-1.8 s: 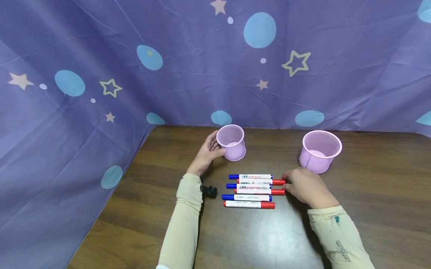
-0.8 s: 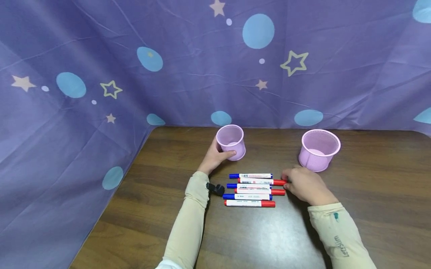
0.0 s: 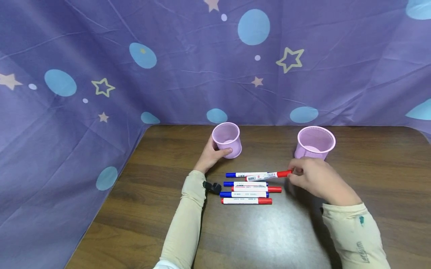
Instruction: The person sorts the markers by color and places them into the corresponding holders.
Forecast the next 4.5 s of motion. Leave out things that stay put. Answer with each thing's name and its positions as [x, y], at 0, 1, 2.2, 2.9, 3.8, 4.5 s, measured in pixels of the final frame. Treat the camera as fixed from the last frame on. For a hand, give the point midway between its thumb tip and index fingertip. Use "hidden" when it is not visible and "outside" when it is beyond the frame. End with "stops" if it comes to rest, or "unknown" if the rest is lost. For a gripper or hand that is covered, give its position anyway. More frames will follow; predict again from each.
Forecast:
white marker with red cap: [269, 176] [285, 165] [248, 131] [233, 140] [229, 142] [229, 142]
right hand: [286, 175] [283, 157] [251, 130] [233, 141] [283, 129] [275, 190]

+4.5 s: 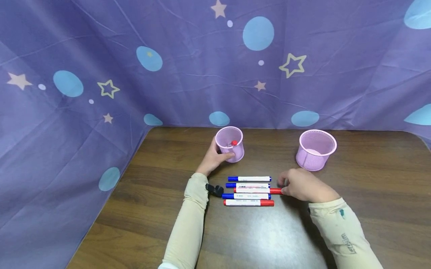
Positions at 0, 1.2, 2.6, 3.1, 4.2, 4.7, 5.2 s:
white marker with red cap: [258, 191] [260, 190] [289, 165] [285, 159] [244, 138] [236, 141] [236, 141]
right hand: [277, 192] [279, 192] [285, 158] [284, 152] [244, 136] [269, 130] [271, 197]

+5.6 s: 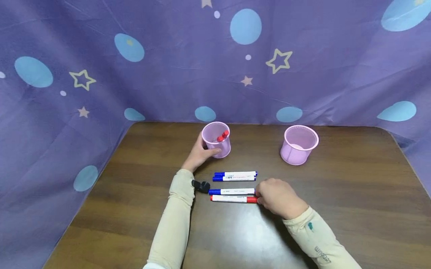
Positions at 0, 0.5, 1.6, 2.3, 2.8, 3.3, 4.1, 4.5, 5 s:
white marker with red cap: [234, 199] [238, 204] [275, 199] [276, 177] [275, 174] [260, 157] [219, 141] stops
right hand: [256, 202] [259, 206] [287, 191] [278, 172] [277, 170] [266, 156] [217, 141] [242, 126] [318, 131]

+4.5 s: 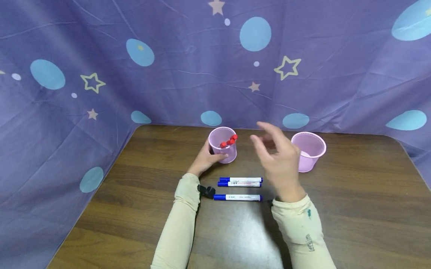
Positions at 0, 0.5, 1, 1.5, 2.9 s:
wide lilac pen holder: [307, 152] [307, 152] [303, 153] [298, 155] [295, 157]
left hand: [218, 145] [218, 146] [218, 146] [208, 158] [217, 177]
right hand: [251, 131] [326, 137] [301, 146] [292, 151] [291, 155]

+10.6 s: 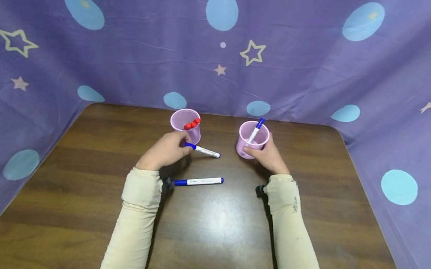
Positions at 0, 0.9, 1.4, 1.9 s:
white marker with blue cap: [203, 150] [228, 123] [246, 137] [253, 140]
left hand: [185, 147] [221, 123] [240, 136] [198, 133]

